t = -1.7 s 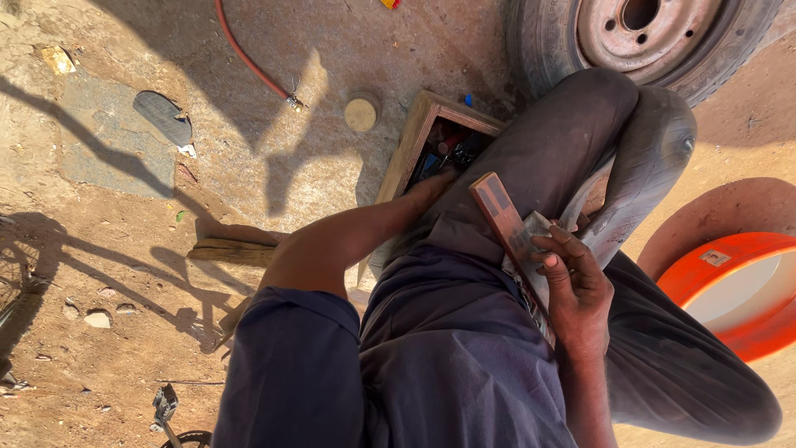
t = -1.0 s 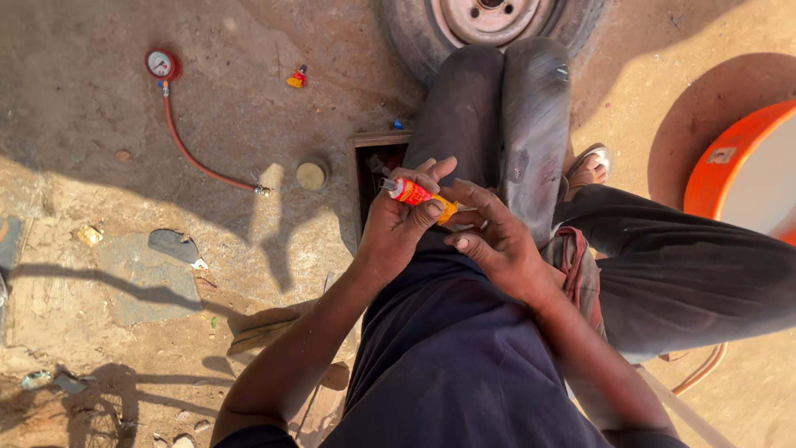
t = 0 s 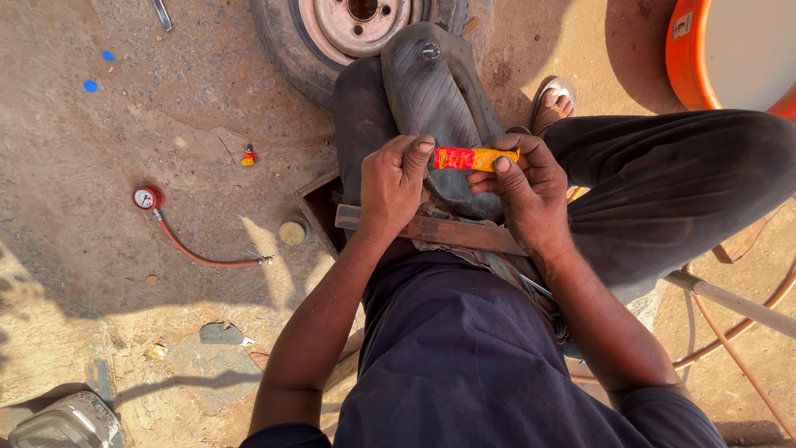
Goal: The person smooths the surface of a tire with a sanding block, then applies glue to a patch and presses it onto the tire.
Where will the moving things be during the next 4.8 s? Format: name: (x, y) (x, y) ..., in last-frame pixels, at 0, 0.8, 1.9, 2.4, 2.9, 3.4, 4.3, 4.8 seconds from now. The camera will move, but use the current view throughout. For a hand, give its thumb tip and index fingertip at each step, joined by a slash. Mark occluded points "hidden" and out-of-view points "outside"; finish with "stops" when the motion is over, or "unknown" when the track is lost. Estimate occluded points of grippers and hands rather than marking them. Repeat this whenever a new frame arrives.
red and yellow glue tube: (473, 159) (465, 154) (468, 144) (467, 147) (461, 140) (456, 168) (448, 179) (505, 188)
left hand: (432, 139)/(425, 156) (419, 135)/(421, 130) (394, 162)/(399, 162) (390, 165)/(392, 168) (399, 170)/(397, 172) (392, 157)/(403, 166) (424, 195)/(416, 169) (389, 155)/(392, 146)
right hand: (502, 158)/(496, 142) (496, 148)/(489, 135) (478, 141)/(483, 126) (479, 142)/(484, 128) (471, 138)/(479, 126) (484, 166)/(485, 144) (478, 166)/(455, 164) (491, 156)/(484, 127)

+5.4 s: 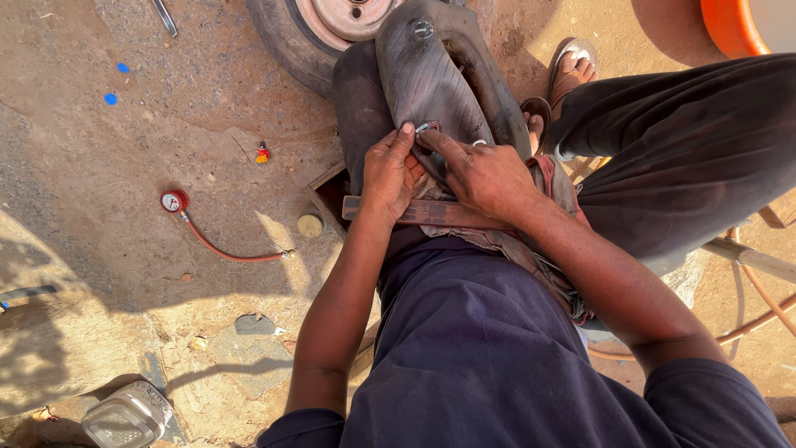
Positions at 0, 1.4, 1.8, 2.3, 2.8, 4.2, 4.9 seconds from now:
right hand: (453, 172)/(436, 129) (452, 166)/(428, 132) (457, 161)/(433, 131) (458, 166)/(431, 134) (455, 164)/(430, 132) (453, 176)/(427, 139) (442, 173)/(419, 131)

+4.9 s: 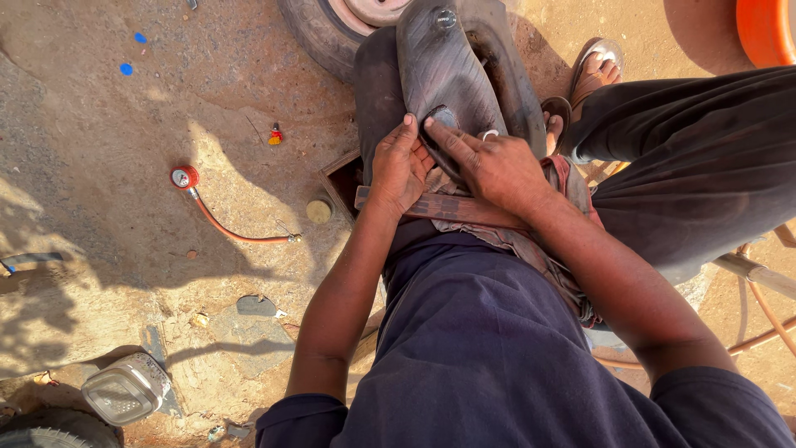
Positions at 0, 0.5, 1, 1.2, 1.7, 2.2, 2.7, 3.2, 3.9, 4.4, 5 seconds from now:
left hand: (408, 116)/(429, 119) (408, 116)/(429, 118) (405, 116)/(427, 118) (404, 117)/(426, 120) (405, 116)/(427, 116) (404, 116)/(425, 115) (403, 117)/(425, 115) (402, 117)/(423, 114) (402, 116)/(422, 115) (403, 115)/(423, 113) (399, 117)/(408, 102)
right hand: (458, 167)/(438, 122) (466, 164)/(447, 125) (465, 163)/(443, 129) (453, 175)/(425, 133) (455, 162)/(445, 112) (458, 177)/(442, 143) (458, 176)/(442, 137) (463, 172)/(447, 128) (462, 181)/(437, 143) (466, 165)/(447, 120) (453, 166)/(434, 143)

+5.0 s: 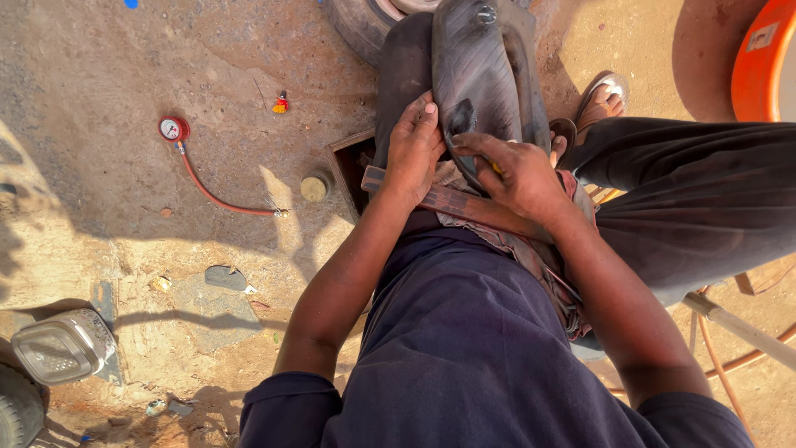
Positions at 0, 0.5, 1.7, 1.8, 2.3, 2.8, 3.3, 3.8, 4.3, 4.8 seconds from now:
red and yellow glue tube: (498, 165) (369, 175) hidden hidden hidden hidden hidden hidden hidden hidden
small dusty plastic jar: (316, 188) (316, 188) (316, 188) (312, 187) (284, 183) (433, 206) (442, 202) (440, 214) (431, 203) (432, 194)
round yellowish jar lid: (313, 189) (313, 189) (313, 189) (309, 189) (281, 185) (440, 206) (459, 204) (462, 224) (510, 214) (492, 201)
left hand: (427, 103)/(436, 91) (376, 177)/(370, 143) (339, 170)/(347, 171) (323, 171)/(308, 168) (313, 184)/(271, 164) (450, 257)/(422, 185) (461, 236)/(431, 160) (459, 249)/(448, 167) (450, 242)/(429, 169) (458, 227)/(430, 161)
right hand: (476, 160)/(463, 133) (424, 163)/(454, 95) (527, 194)/(526, 170) (525, 195)/(524, 170) (497, 201)/(496, 173) (422, 241)/(436, 175) (443, 236)/(460, 172) (468, 255)/(449, 206) (483, 220)/(486, 202) (451, 213)/(456, 183)

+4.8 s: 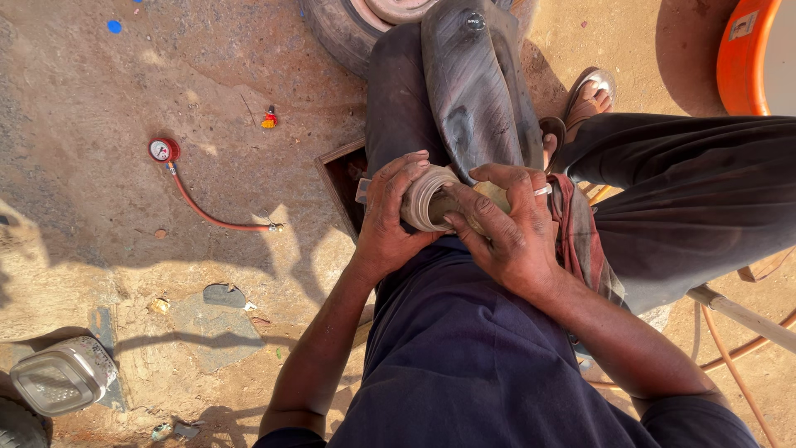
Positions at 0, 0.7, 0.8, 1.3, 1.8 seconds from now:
small dusty plastic jar: (429, 199) (426, 194) (421, 193) (429, 212) (444, 217)
round yellowish jar lid: (490, 203) (506, 217) (520, 207) (551, 176) (521, 184)
black printed patch strip: hidden (448, 201) (452, 196) (490, 172) (457, 173)
left hand: (457, 230)/(424, 166) (449, 227)/(420, 163) (447, 227)/(413, 159) (452, 258)/(425, 173) (459, 271)/(446, 175)
right hand: (449, 217)/(452, 187) (475, 216)/(481, 203) (484, 210)/(491, 200) (528, 165)/(530, 163) (497, 180)/(496, 176)

